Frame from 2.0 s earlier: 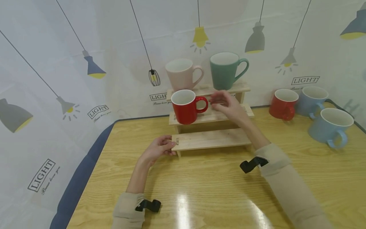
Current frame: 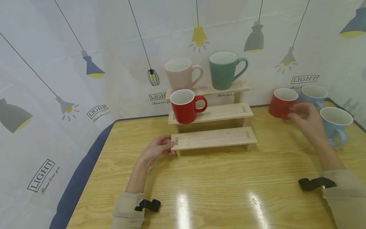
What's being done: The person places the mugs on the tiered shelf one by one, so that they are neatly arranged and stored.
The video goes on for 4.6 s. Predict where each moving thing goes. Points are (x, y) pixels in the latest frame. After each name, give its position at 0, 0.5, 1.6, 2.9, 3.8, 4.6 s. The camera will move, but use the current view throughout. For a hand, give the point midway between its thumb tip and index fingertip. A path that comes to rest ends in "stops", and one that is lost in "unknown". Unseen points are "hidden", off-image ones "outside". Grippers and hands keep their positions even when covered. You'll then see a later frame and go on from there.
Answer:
red mug: (283, 103) (283, 103) (285, 108) (282, 100) (257, 105) (234, 101)
right hand: (286, 110) (284, 111) (286, 116) (292, 103) (268, 106) (247, 101)

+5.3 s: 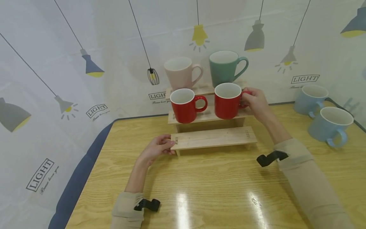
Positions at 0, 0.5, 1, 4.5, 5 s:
right hand: (240, 98) (240, 98) (247, 97) (345, 132) (344, 127)

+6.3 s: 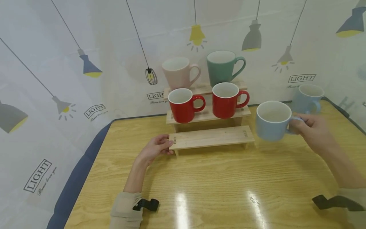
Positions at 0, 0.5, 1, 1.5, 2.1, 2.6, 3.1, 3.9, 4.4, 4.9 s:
light blue mug: (273, 121) (246, 128) (220, 134) (203, 134) (190, 135) (185, 135) stops
right hand: (283, 124) (264, 130) (237, 134) (220, 134) (207, 133) (202, 134) (202, 132) (200, 129) (208, 128) (223, 127)

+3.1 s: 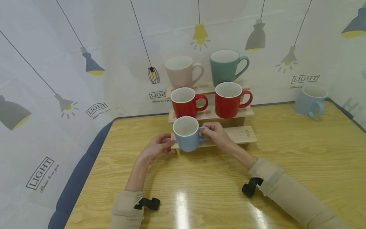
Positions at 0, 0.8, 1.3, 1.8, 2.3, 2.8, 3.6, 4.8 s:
right hand: (204, 132) (202, 129) (210, 128) (226, 127) (251, 120) (277, 113) (313, 109) unknown

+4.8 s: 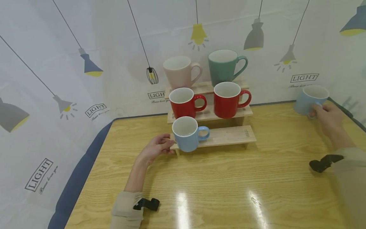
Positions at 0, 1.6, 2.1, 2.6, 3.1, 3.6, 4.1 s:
light blue mug: hidden hidden (291, 110) (265, 121) (243, 128) (234, 130) hidden

